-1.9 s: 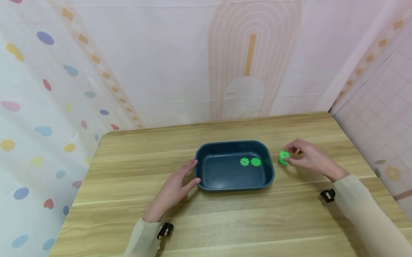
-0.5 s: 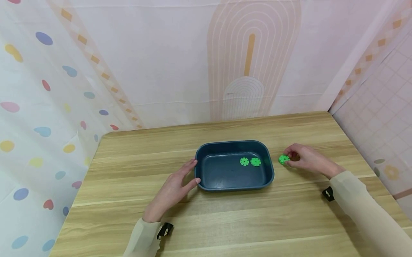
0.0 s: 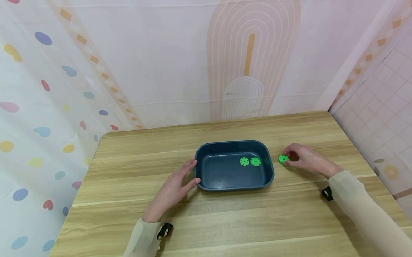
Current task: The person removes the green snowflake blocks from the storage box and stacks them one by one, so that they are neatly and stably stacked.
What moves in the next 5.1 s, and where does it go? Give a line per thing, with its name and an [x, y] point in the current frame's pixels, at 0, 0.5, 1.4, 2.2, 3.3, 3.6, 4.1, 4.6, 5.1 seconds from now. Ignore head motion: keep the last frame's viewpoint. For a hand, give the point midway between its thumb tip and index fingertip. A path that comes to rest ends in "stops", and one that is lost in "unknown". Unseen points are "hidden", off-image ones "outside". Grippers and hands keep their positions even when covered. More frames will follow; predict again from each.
right hand: [274, 160] [274, 159] [274, 156] [265, 152] [232, 162] [228, 163] [226, 162] [224, 162] [227, 159]

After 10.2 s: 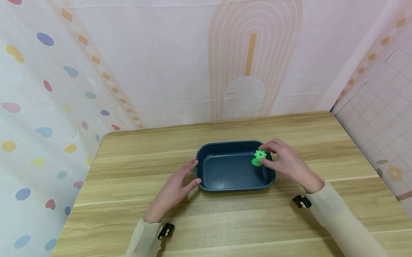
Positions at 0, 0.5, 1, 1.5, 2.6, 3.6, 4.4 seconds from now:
green snowflake block: [261, 154] [270, 152] [279, 151] [284, 152] [288, 156] [286, 158] [285, 158]
right hand: [250, 155] [259, 152] [267, 152] [272, 153] [277, 156] [274, 159] [274, 159]

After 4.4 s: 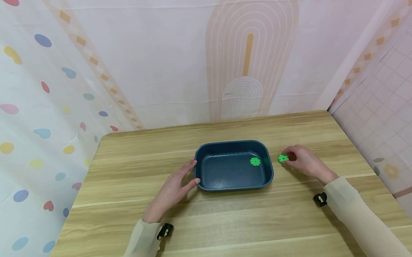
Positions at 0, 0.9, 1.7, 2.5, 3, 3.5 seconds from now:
green snowflake block: [255, 161] [255, 161] [255, 161] hidden hidden [244, 173]
right hand: [272, 158] [264, 151] [235, 160] [226, 162] [224, 162] [223, 162]

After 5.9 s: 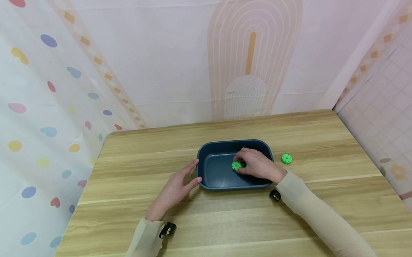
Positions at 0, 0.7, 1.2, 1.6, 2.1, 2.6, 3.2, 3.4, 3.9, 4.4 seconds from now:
green snowflake block: [236, 166] [237, 165] [242, 161] [246, 159] [254, 157] [262, 154] [270, 153] [273, 152] [282, 152] [286, 153]
right hand: [225, 166] [227, 166] [231, 163] [236, 160] [243, 158] [252, 155] [259, 153] [262, 152] [269, 152] [275, 153]

